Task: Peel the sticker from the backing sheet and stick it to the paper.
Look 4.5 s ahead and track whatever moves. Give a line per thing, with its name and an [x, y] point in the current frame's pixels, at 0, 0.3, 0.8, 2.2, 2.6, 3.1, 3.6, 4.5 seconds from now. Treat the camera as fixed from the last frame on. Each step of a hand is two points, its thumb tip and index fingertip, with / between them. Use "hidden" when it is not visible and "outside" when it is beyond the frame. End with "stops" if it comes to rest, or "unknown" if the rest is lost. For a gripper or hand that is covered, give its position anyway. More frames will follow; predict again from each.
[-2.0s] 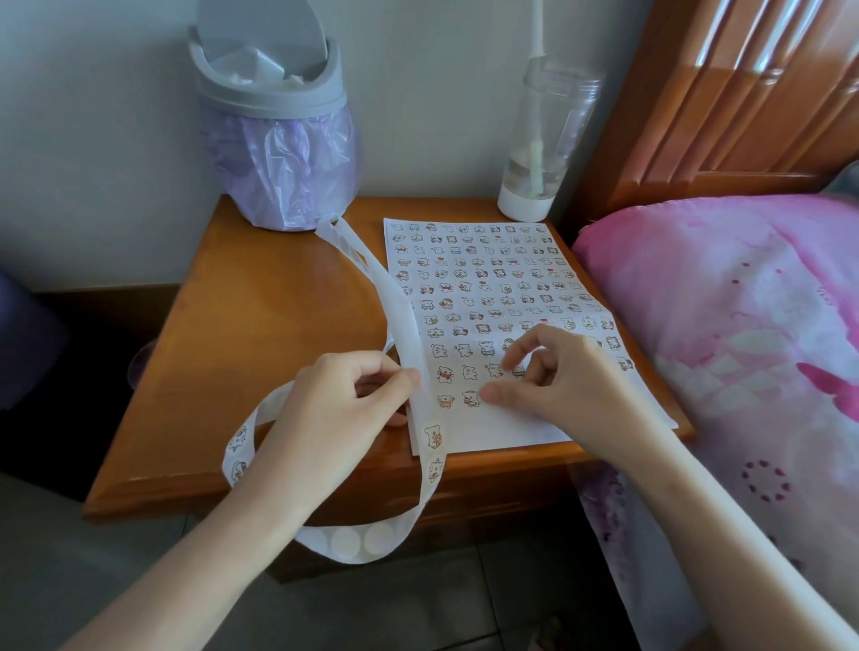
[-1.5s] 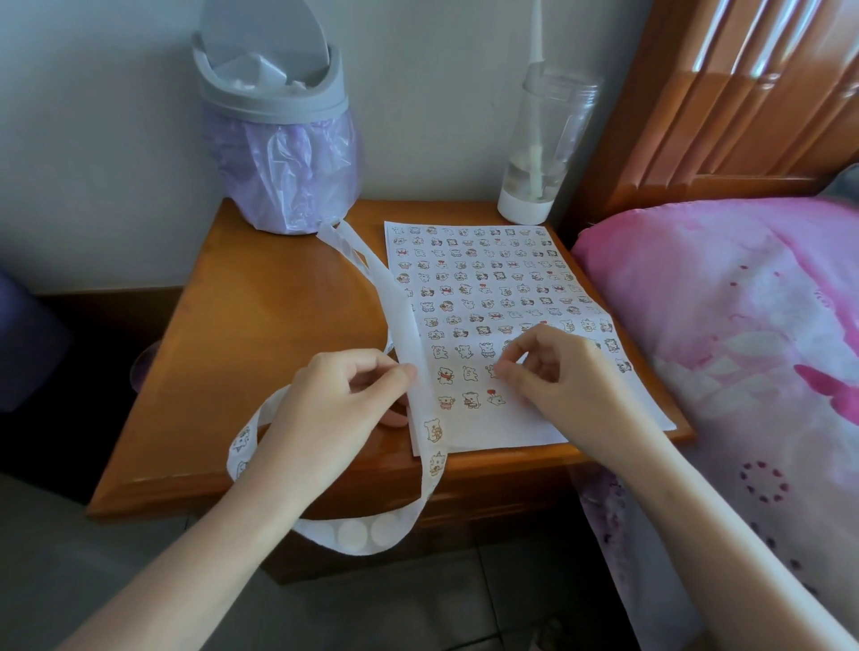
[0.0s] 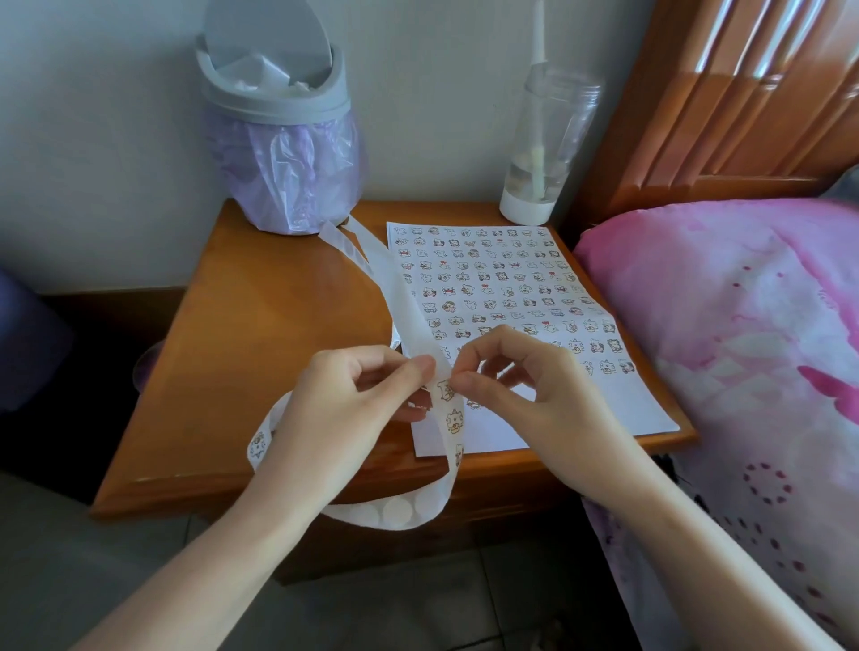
white sticker backing strip: [436, 368] [427, 374] [429, 380] [429, 384] [428, 383] [424, 361] [438, 359] [444, 358]
round cartoon sticker: [446, 389] [522, 358] [525, 392] hidden [521, 396] stops
round cartoon sticker: [454, 420] [444, 430] [445, 437] [445, 442] [444, 441] [438, 397] [447, 387] [450, 380]
round cartoon sticker: [458, 454] [448, 465] [448, 470] [447, 474] [447, 472] [438, 435] [451, 422] [457, 414]
left hand: [432, 357]/[441, 376] [430, 368]/[437, 383] [434, 370]/[441, 384] [435, 378]/[440, 387] [437, 376]/[441, 386] [416, 327]/[429, 351] [440, 341]/[456, 367] [443, 347]/[451, 361]
right hand: [449, 375]/[451, 378] [525, 350]/[526, 358] [522, 380]/[524, 382] [498, 390]/[523, 373] [510, 381]/[524, 377] [455, 390]/[447, 362] [461, 385]/[453, 370] [462, 375]/[457, 364]

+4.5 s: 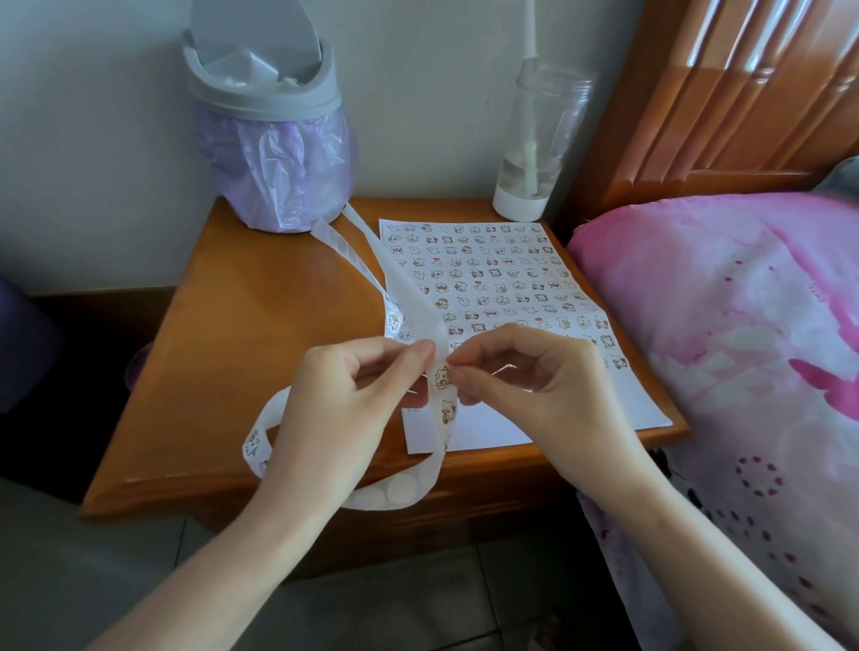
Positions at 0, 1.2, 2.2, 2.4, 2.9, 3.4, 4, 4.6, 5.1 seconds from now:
white sticker backing strip: [435, 354] [430, 376] [433, 378] [432, 378] [431, 381] [428, 351] [441, 349] [445, 361] [442, 381]
round cartoon sticker: [442, 377] [539, 388] [537, 388] [537, 388] hidden hidden hidden hidden [537, 389]
round cartoon sticker: [448, 411] [440, 434] [441, 436] [440, 437] [440, 440] [446, 416] [454, 382] [457, 384] [565, 360]
round cartoon sticker: hidden hidden hidden hidden hidden hidden [459, 416] [460, 416] [448, 436]
left hand: [434, 344]/[442, 358] [427, 368]/[435, 377] [434, 370]/[439, 383] [436, 371]/[441, 380] [434, 372]/[440, 392] [417, 330]/[432, 357] [419, 313]/[447, 341] [446, 347]/[450, 368] [445, 373]/[452, 391]
right hand: [453, 372]/[449, 361] [537, 382]/[538, 380] [531, 380]/[533, 377] [527, 382]/[533, 379] [517, 376]/[538, 361] [493, 351]/[483, 348] [461, 378]/[459, 364] [461, 372]/[458, 371] [567, 353]/[566, 359]

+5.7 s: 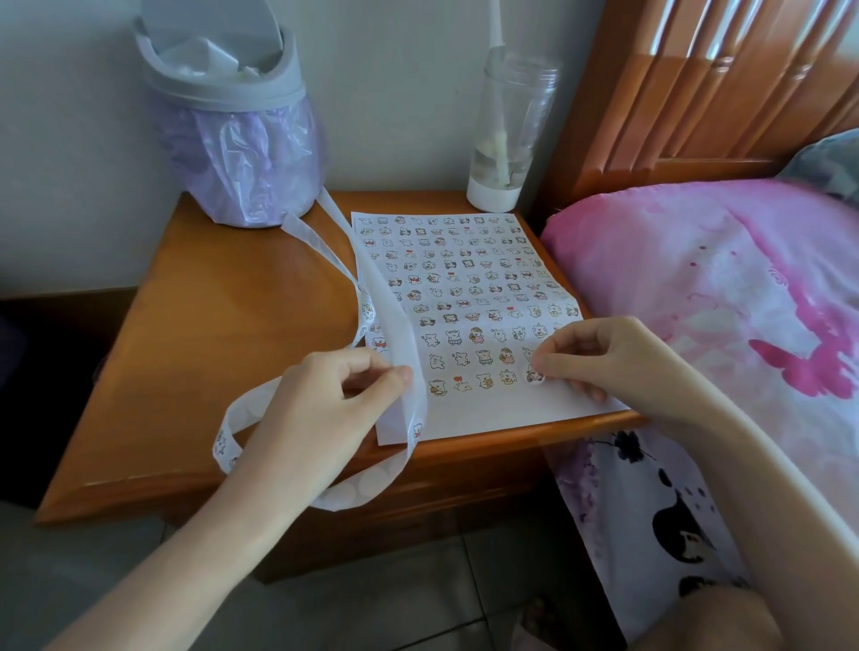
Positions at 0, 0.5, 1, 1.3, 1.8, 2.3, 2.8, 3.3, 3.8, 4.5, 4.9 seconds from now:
white sticker backing strip: [412, 373] [412, 374] [412, 375] [411, 376] [411, 378] [409, 378] [404, 356] [412, 346] [418, 351] [427, 356] [417, 370]
round cartoon sticker: [416, 430] [416, 430] [416, 431] [415, 434] [415, 434] [413, 436] [417, 410] [422, 380] [428, 375] [435, 380] [537, 322]
left hand: [416, 366]/[417, 387] [416, 364]/[417, 387] [417, 366]/[418, 382] [416, 366]/[417, 387] [416, 370]/[415, 388] [416, 369]/[417, 390] [400, 343]/[411, 369] [397, 311]/[416, 340] [415, 343]/[432, 355] [420, 352]/[424, 362] [413, 365]/[416, 378]
right hand: [527, 362]/[531, 367] [526, 362]/[528, 365] [525, 364]/[526, 366] [519, 368]/[529, 359] [513, 366]/[535, 346] [486, 368]/[527, 341] [503, 336]/[501, 340] [429, 381]/[432, 364] [438, 371]/[431, 357] [439, 366]/[435, 367] [540, 314]/[537, 317]

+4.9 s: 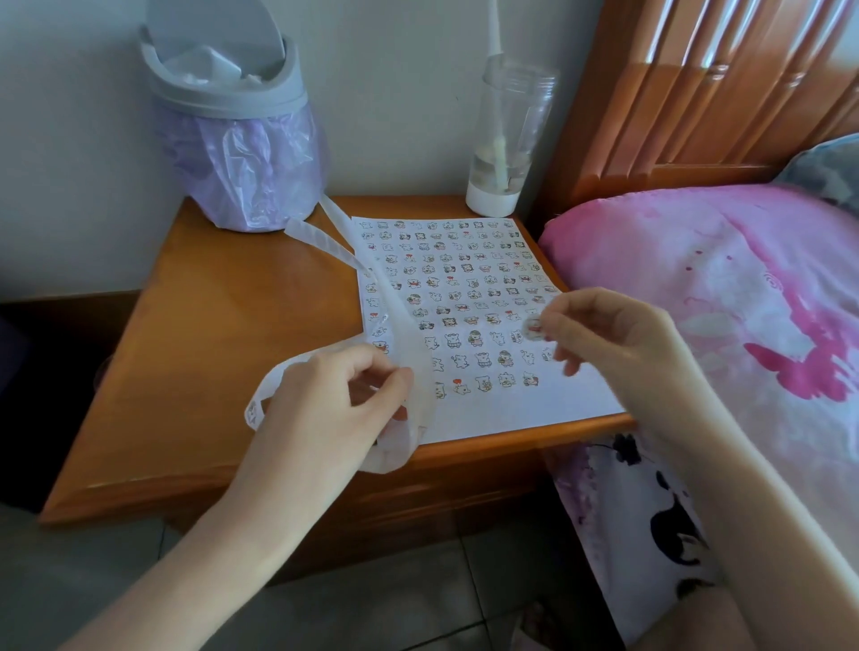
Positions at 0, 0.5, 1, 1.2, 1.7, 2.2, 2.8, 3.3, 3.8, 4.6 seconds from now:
white sticker backing strip: [416, 373] [416, 380] [416, 380] [416, 380] [414, 380] [413, 381] [404, 353] [413, 339] [417, 347] [420, 370]
round cartoon sticker: [534, 326] [555, 374] [553, 375] [553, 376] hidden hidden hidden hidden hidden [551, 376]
round cartoon sticker: [428, 425] [423, 438] [422, 438] [422, 438] [421, 441] [420, 441] [422, 407] [423, 374] [425, 370] [572, 339]
left hand: [412, 368]/[415, 380] [409, 375]/[411, 386] [409, 375]/[413, 386] [410, 376]/[414, 387] [408, 376]/[411, 390] [406, 376]/[409, 392] [394, 341]/[409, 359] [388, 302]/[421, 331] [417, 343]/[435, 355] [417, 364]/[423, 381]
right hand: [538, 318]/[534, 320] [546, 358]/[550, 365] [543, 361]/[549, 368] [543, 364]/[547, 366] [538, 360]/[555, 348] [531, 362]/[551, 351] [478, 350]/[474, 349] [436, 373]/[437, 358] [437, 368]/[429, 353] [576, 329]/[572, 336]

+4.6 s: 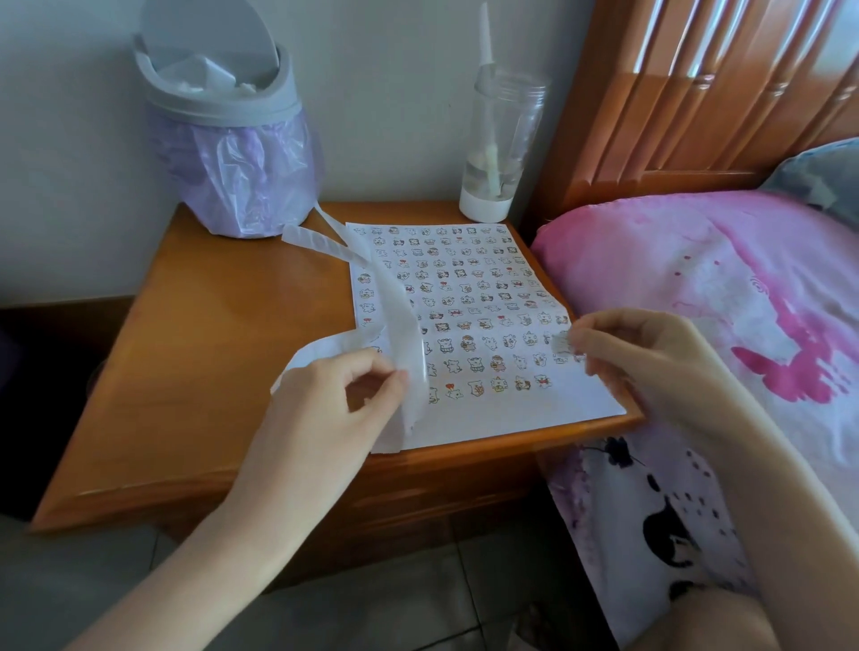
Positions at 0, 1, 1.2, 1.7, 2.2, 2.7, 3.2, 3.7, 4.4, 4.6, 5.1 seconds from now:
white sticker backing strip: [412, 375] [412, 380] [412, 380] [413, 381] [410, 382] [393, 341] [403, 343] [409, 352] stops
round cartoon sticker: [562, 344] [565, 375] stops
left hand: [409, 369]/[415, 385] [408, 376]/[411, 390] [407, 375]/[410, 393] [408, 376]/[411, 390] [409, 379]/[409, 399] [387, 333]/[401, 349] [392, 326]/[408, 331] [413, 341]/[432, 360] [418, 347]/[434, 353] stops
right hand: [567, 334]/[563, 341] [558, 361]/[561, 366] [558, 361]/[562, 365] [549, 370]/[559, 367] [557, 357]/[563, 346] [511, 329]/[504, 331] [427, 376]/[428, 359] stops

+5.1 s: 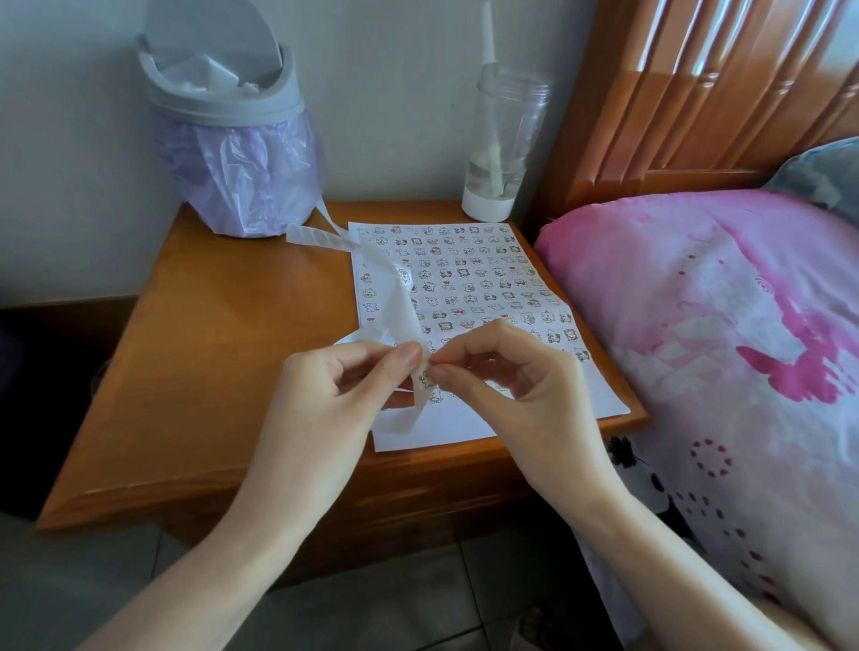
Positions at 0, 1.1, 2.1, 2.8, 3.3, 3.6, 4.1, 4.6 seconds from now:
white sticker backing strip: [416, 350] [407, 367] [406, 369] [405, 369] [402, 370] [364, 321] [329, 318] [347, 317]
round cartoon sticker: [425, 378] [596, 362] [591, 372] stops
left hand: [420, 343]/[439, 351] [415, 376]/[409, 386] [413, 382]/[403, 396] [414, 380]/[401, 396] [409, 378]/[402, 394] [369, 320]/[384, 341] [321, 288]/[344, 312] [343, 311]/[360, 325]
right hand: [433, 370]/[428, 357] [595, 353]/[594, 360] [583, 364]/[584, 365] [578, 357]/[593, 344] [581, 361]/[589, 352] [456, 327]/[448, 318] [354, 353]/[361, 333] [363, 335]/[358, 322]

